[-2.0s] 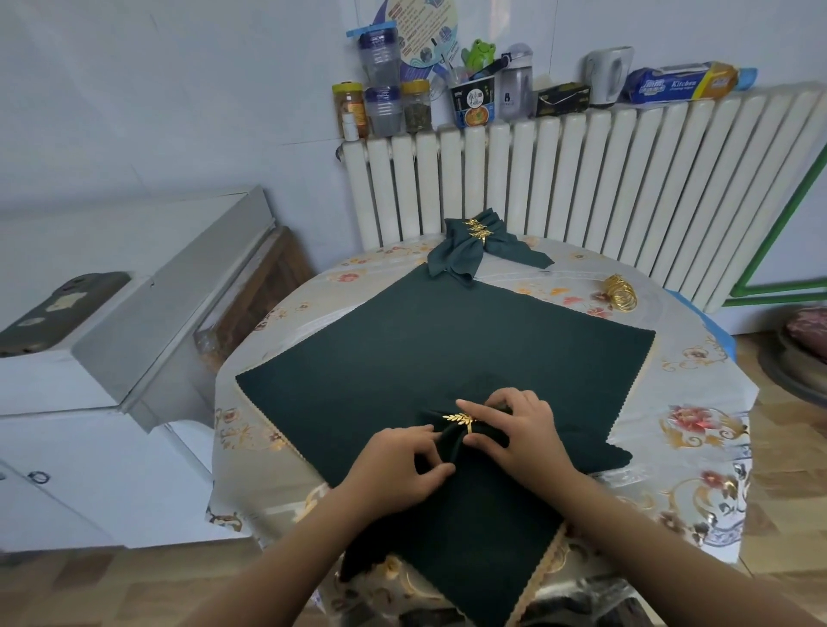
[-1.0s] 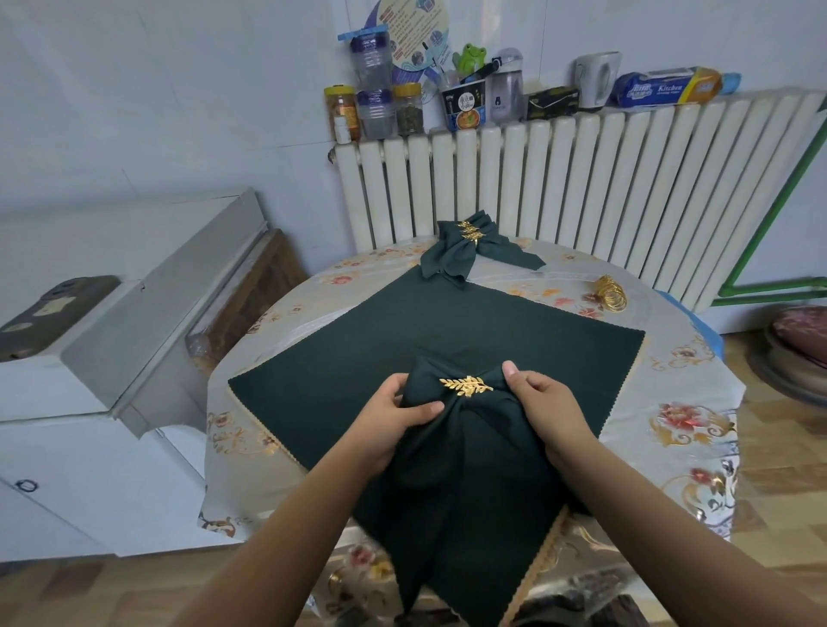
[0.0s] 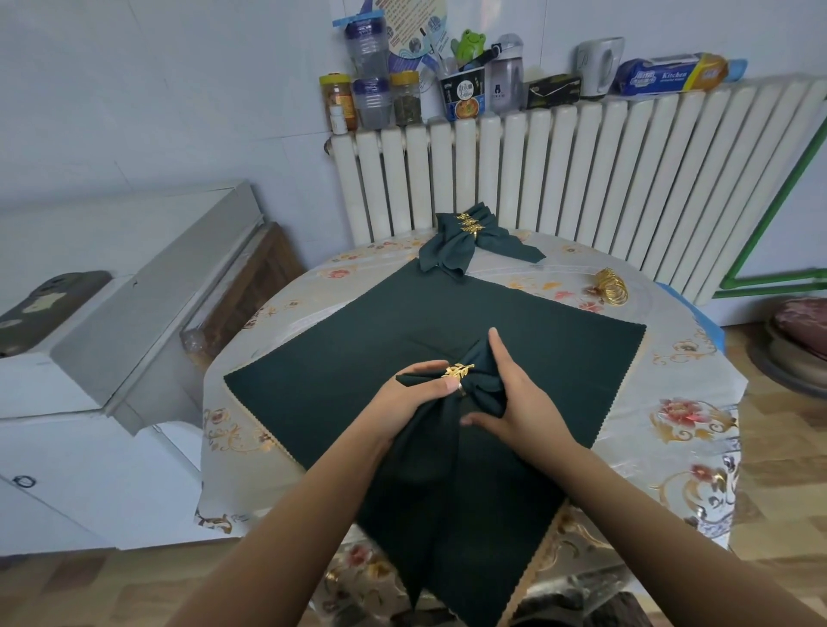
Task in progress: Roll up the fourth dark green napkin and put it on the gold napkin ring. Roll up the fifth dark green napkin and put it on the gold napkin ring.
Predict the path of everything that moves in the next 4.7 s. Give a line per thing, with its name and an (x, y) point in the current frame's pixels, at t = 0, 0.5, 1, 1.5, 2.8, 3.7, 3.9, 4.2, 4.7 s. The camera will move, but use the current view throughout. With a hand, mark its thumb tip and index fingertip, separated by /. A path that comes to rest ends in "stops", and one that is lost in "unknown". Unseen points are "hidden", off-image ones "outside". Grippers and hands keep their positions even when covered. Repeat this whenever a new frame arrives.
dark green napkin bow with gold leaf ring: (457, 388) (469, 368) (481, 307) (484, 252) (476, 241) (476, 248) stops
dark green napkin: (420, 339) (420, 339) (420, 339) (420, 339) (420, 339) (420, 339) (420, 339) (445, 422) (450, 416)
left hand: (457, 380)/(454, 362) (470, 358)/(459, 334) (462, 308)/(456, 297) (459, 244)/(455, 241) (461, 236)/(451, 230) (440, 462)/(425, 425) (438, 511)/(428, 436) (450, 515)/(438, 448) (450, 482)/(441, 478)
right hand: (455, 420)/(492, 324) (495, 334)/(483, 339) (503, 277)/(509, 288) (512, 233)/(516, 237) (492, 241)/(496, 220) (474, 463)/(467, 415) (489, 520)/(469, 438) (480, 493)/(495, 483) (478, 477)/(486, 473)

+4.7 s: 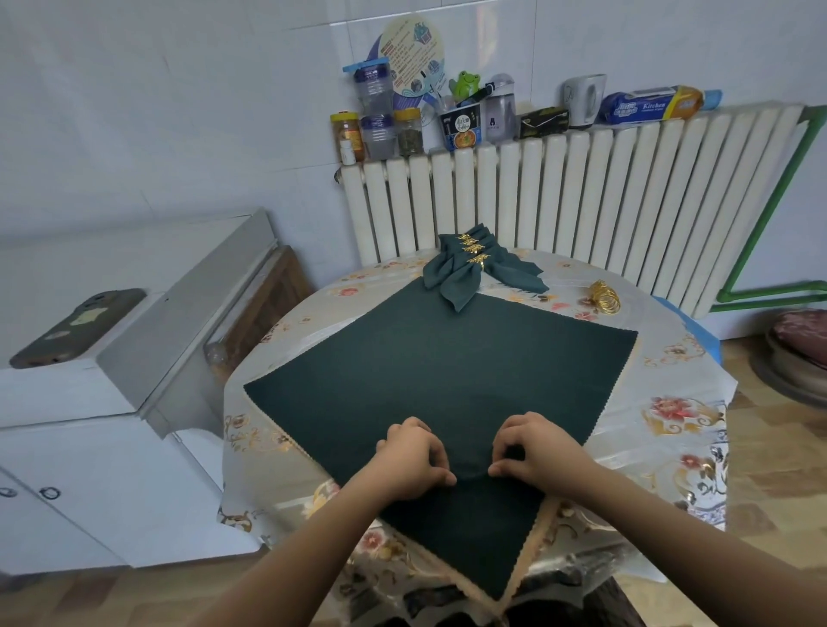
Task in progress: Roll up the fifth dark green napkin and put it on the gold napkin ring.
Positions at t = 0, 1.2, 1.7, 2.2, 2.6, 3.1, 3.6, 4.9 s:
dark green napkin: (452, 390) (452, 394) (451, 371) (458, 429) (450, 435) (449, 472) (449, 468) (439, 468)
left hand: (455, 474)/(447, 471) (464, 481)/(454, 479) (438, 426)/(437, 410) (436, 429)/(431, 441) (406, 387)/(399, 376) (418, 379)/(413, 376) (391, 336)/(383, 338) (393, 328)/(396, 325)
right hand: (482, 468)/(489, 465) (482, 476)/(490, 469) (483, 407)/(500, 423) (489, 405)/(510, 421) (456, 382)/(449, 357) (431, 348)/(438, 358) (429, 333)/(438, 332) (419, 325)/(414, 322)

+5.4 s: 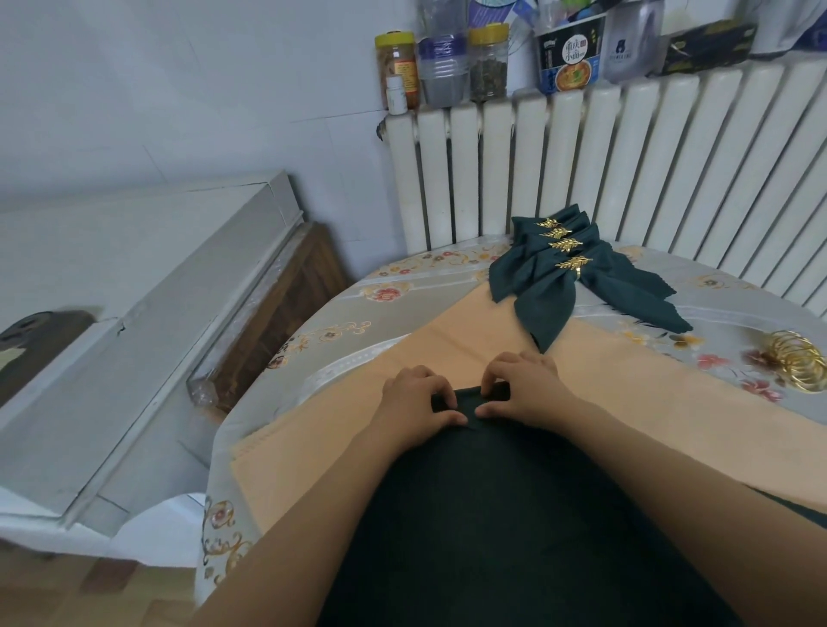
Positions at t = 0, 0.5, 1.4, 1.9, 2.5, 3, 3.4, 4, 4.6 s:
dark green napkin: (491, 524) (493, 533) (496, 543) (504, 559) (508, 560) (524, 595) (523, 582) outside outside
left hand: (467, 412)/(454, 399) (445, 423)/(458, 419) (466, 437)/(456, 424) (464, 484)/(466, 477) (475, 487)/(462, 463) (488, 544)/(475, 536) (480, 545)/(464, 507) (517, 626)/(487, 611) (462, 610)/(466, 548)
right hand: (472, 405)/(482, 387) (488, 421)/(486, 416) (487, 423)/(490, 411) (511, 473)/(522, 479) (513, 462)/(514, 446) (539, 536)/(553, 528) (545, 524)/(538, 483) (572, 604)/(601, 605) (587, 598)/(586, 565)

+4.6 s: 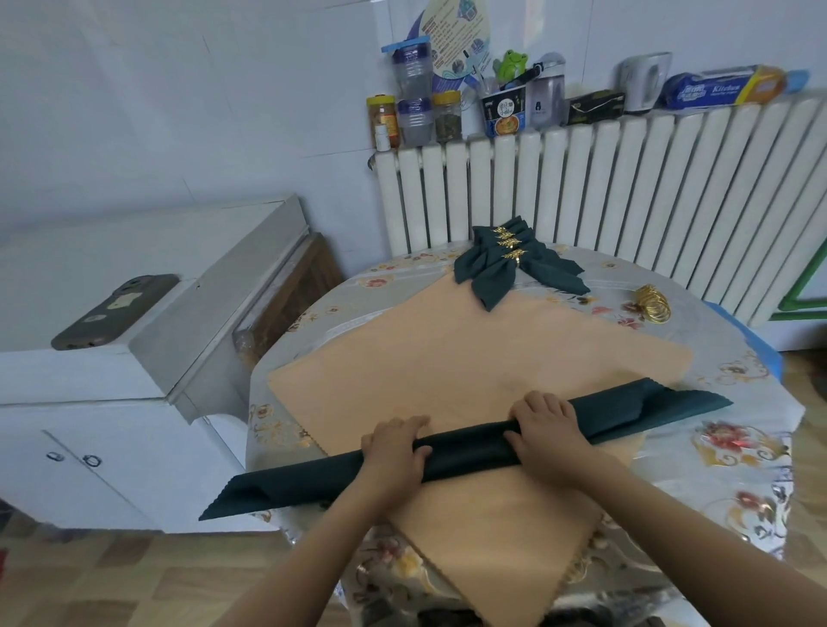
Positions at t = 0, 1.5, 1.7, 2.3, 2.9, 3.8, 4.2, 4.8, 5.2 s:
dark green napkin: (468, 450) (499, 430) (502, 431) (512, 441) (535, 438) (550, 454) (535, 466) (516, 459) (516, 456)
left hand: (427, 438)/(431, 409) (446, 421)/(457, 435) (458, 442)/(466, 426) (453, 438)/(465, 421) (490, 444)/(496, 411) (495, 437)/(500, 417) (492, 413)/(489, 419) (498, 444)/(483, 440) (504, 431)/(482, 428)
right hand: (501, 424)/(505, 414) (459, 424)/(473, 440) (451, 434)/(479, 451) (457, 443)/(486, 449) (504, 443)/(522, 444) (530, 410)/(537, 400) (534, 427)/(522, 423) (516, 429)/(506, 417) (509, 407)/(511, 414)

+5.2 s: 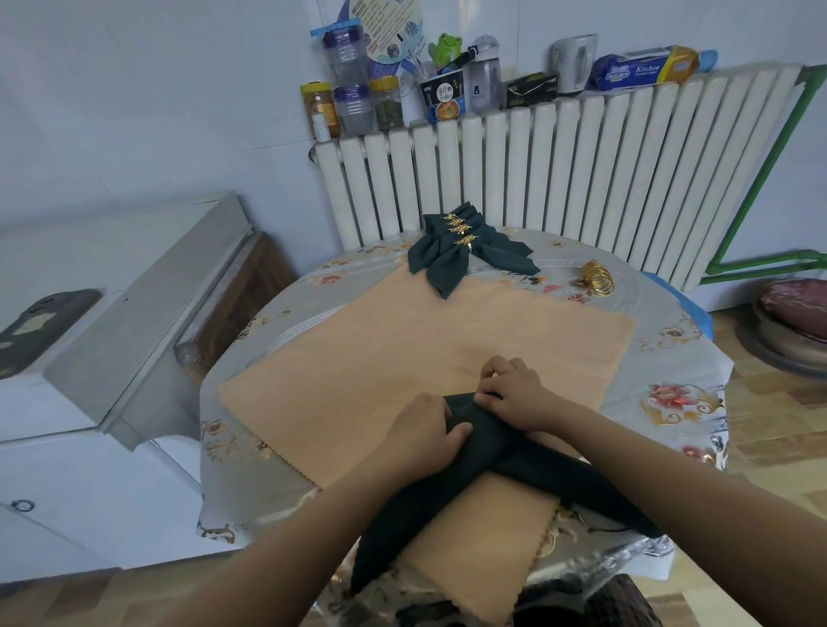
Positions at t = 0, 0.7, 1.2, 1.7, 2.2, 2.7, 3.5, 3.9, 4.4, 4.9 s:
dark green napkin: (482, 440) (460, 432) (468, 414) (479, 409) (474, 410) (475, 405) (523, 313) (524, 303) (505, 302) (453, 313)
gold leaf napkin ring: hidden hidden hidden hidden hidden hidden hidden (598, 283) (585, 279) (573, 320)
left hand: (468, 416)/(447, 416) (443, 417)/(450, 405) (458, 420)/(466, 389) (477, 407)/(474, 372) (467, 401)/(479, 393) (467, 412)/(474, 396) (504, 307)/(508, 291) (506, 313)/(507, 301) (485, 314)/(483, 301) (424, 318)/(424, 299)
right hand: (471, 392)/(474, 399) (472, 436)/(475, 414) (488, 416)/(471, 399) (487, 410)/(479, 411) (482, 414)/(476, 408) (484, 408)/(490, 406) (573, 290)/(593, 276) (586, 283)/(613, 278) (570, 287)/(588, 271) (552, 332)/(570, 314)

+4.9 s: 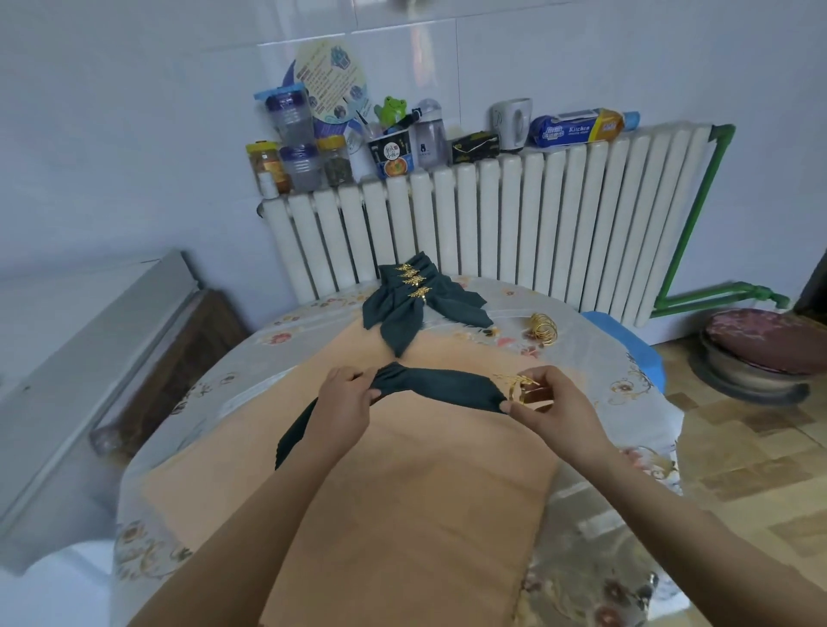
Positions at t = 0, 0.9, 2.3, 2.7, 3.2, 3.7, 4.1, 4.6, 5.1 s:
dark green napkin: (401, 379) (381, 418) (422, 491) (424, 496) (419, 504) (420, 499) (421, 500) (401, 504) (374, 513)
gold leaf napkin ring: (519, 388) (470, 428) (442, 479) (442, 480) (436, 483) (435, 486) (415, 489) (391, 493) (384, 496)
left hand: (370, 387)/(370, 365) (354, 427)/(360, 406) (416, 473)/(411, 439) (412, 495)/(426, 468) (403, 503)/(432, 480) (452, 523)/(443, 473) (424, 517)/(419, 488) (394, 529)/(380, 472) (373, 528)/(350, 523)
right hand: (499, 402)/(517, 381) (458, 461)/(451, 422) (431, 503)/(433, 451) (437, 514)/(449, 480) (437, 519)/(435, 480) (443, 512)/(440, 486) (443, 510)/(443, 485) (432, 516)/(431, 473) (385, 510)/(379, 480)

